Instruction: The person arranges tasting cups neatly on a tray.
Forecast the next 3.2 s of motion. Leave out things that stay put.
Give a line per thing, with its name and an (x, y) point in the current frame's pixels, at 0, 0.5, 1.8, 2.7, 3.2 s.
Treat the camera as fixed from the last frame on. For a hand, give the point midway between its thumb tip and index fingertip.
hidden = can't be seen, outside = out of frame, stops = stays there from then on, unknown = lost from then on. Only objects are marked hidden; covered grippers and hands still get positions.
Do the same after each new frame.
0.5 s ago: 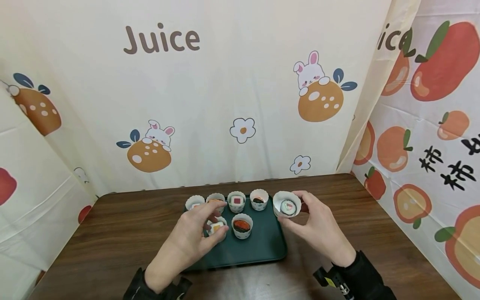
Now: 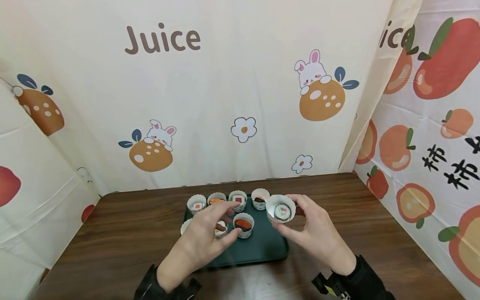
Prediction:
white paper tasting cup with round sushi roll: (281, 209) (275, 215) (264, 214) (274, 215) (272, 221)
left hand: (240, 220) (260, 215) (272, 213) (279, 216) (277, 222)
right hand: (278, 215) (275, 220) (276, 225) (296, 212) (291, 216)

